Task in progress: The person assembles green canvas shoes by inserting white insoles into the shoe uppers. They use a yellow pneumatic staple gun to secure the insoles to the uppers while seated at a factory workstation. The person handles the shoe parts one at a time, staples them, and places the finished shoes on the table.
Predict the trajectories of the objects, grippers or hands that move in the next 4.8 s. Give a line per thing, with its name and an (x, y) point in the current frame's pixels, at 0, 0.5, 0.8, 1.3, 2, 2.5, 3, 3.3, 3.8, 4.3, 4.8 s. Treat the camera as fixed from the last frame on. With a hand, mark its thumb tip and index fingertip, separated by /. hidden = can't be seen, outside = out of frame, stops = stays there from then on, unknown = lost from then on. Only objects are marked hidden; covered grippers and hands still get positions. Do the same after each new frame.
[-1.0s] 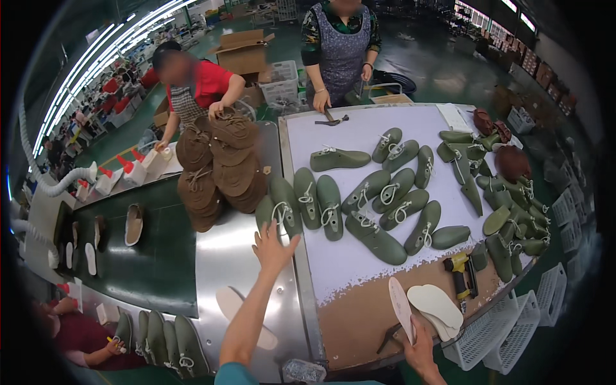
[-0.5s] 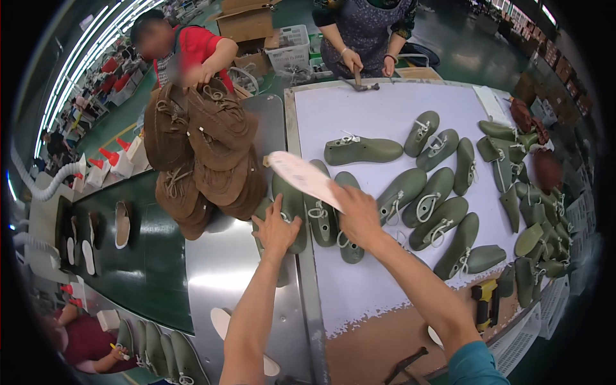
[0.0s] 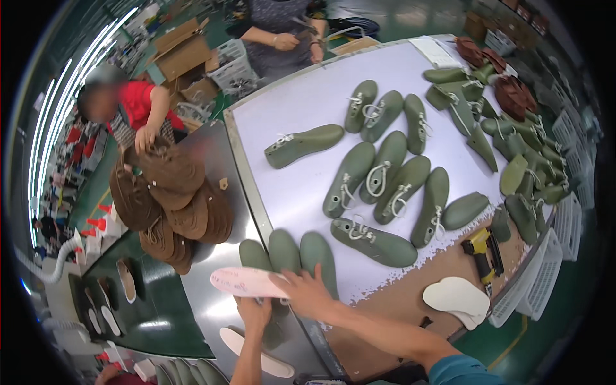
single white insole: (250, 283) (331, 231) (343, 281) (350, 315) (443, 187) (392, 189) (392, 181) (445, 203) (411, 336) (410, 326) (458, 367)
green laced shoe last: (240, 276) (248, 316) stops
green laced shoe last: (256, 265) (262, 295) stops
green laced shoe last: (285, 260) (295, 299) stops
green laced shoe last: (320, 265) (325, 311) stops
green laced shoe last: (374, 243) (390, 252) (397, 272) (405, 289) (392, 306) stops
green laced shoe last: (348, 179) (348, 179) (348, 179) (344, 245) (352, 275) stops
green laced shoe last: (383, 167) (383, 167) (383, 167) (383, 167) (390, 174) (404, 206) stops
green laced shoe last: (402, 189) (402, 189) (402, 189) (402, 189) (415, 188) (428, 194) stops
green laced shoe last: (430, 207) (430, 207) (430, 207) (430, 207) (437, 198) (450, 195) stops
green laced shoe last: (303, 145) (303, 145) (303, 145) (303, 145) (303, 145) (303, 145) (356, 187) (388, 249) stops
dark metal pincers: hidden hidden hidden hidden hidden hidden hidden hidden (310, 378) (299, 384) (316, 376)
left hand: (266, 290)/(253, 278) (352, 254)/(348, 232) (343, 212)/(336, 184) (344, 274)/(341, 257) (411, 213)/(398, 199) (296, 167)/(281, 138) (366, 207)/(344, 185) (389, 308)/(383, 290) outside outside outside
right hand: (296, 292)/(279, 267) (368, 257)/(361, 229) (384, 289)/(370, 266) (394, 306)/(384, 281) (425, 219)/(444, 204) (411, 224)/(413, 200) (400, 219)/(407, 195) (439, 242)/(438, 228) (427, 355)/(407, 351) (420, 352)/(401, 346) (467, 373)/(449, 362)

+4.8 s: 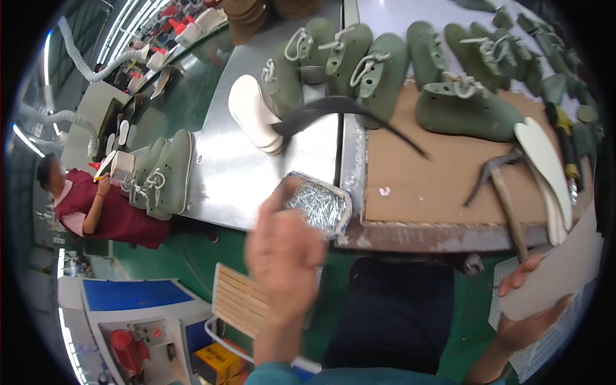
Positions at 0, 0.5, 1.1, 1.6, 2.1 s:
single white insole: (556, 269) (529, 314) (502, 293) (476, 285) (363, 252)
green laced shoe last: (282, 85) (282, 85) (282, 85) (287, 77) (282, 211)
dark metal pincers: (322, 120) (465, 181) stops
small tray of nails: (316, 205) (317, 197) (408, 178) stops
stack of white insoles: (256, 116) (256, 116) (245, 117) (222, 113) (222, 113)
left hand: (289, 213)/(292, 175) (334, 203)/(281, 175) (323, 133)/(284, 113) (296, 78)/(272, 66) (282, 243)/(268, 202)
right hand: (565, 293)/(544, 252) (518, 347)/(506, 319) (492, 331)/(471, 305) (474, 329)/(453, 305) (365, 297)/(362, 271)

